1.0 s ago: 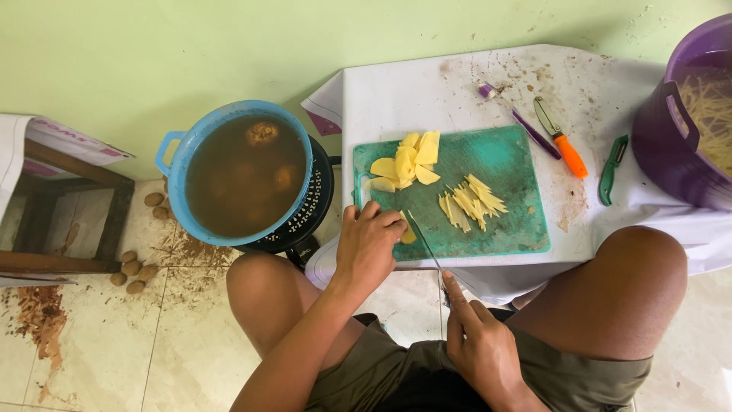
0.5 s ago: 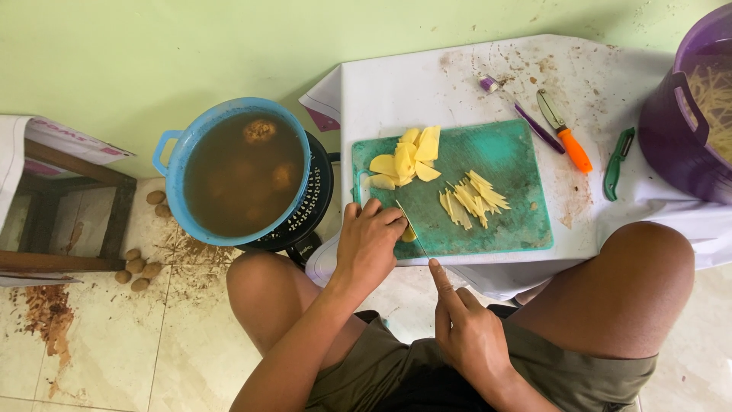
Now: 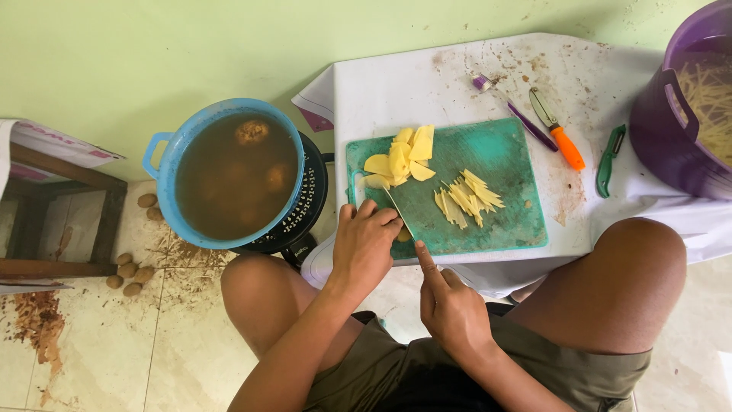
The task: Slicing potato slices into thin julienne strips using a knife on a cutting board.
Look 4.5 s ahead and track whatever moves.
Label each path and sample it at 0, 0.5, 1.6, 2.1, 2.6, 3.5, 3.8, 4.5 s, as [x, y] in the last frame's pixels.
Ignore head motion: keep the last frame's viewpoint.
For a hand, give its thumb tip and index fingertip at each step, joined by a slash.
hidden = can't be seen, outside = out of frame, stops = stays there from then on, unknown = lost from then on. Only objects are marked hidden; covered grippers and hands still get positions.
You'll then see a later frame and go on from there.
kitchen knife with black handle: [413, 237] [434, 255] [458, 260] [441, 254] [414, 251] [412, 249] [409, 240] [421, 252]
thin potato strip: hidden [415, 217] [430, 214] stops
left hand: [385, 233]/[398, 221] [386, 235]/[397, 222] [401, 234]/[424, 209] [384, 231]/[395, 227] stops
right hand: [432, 283]/[422, 244] [456, 308]/[448, 268] [483, 300]/[464, 270] [457, 302]/[451, 260] [435, 294]/[423, 253] [434, 297]/[421, 254] [430, 287]/[418, 245] [443, 297]/[428, 256]

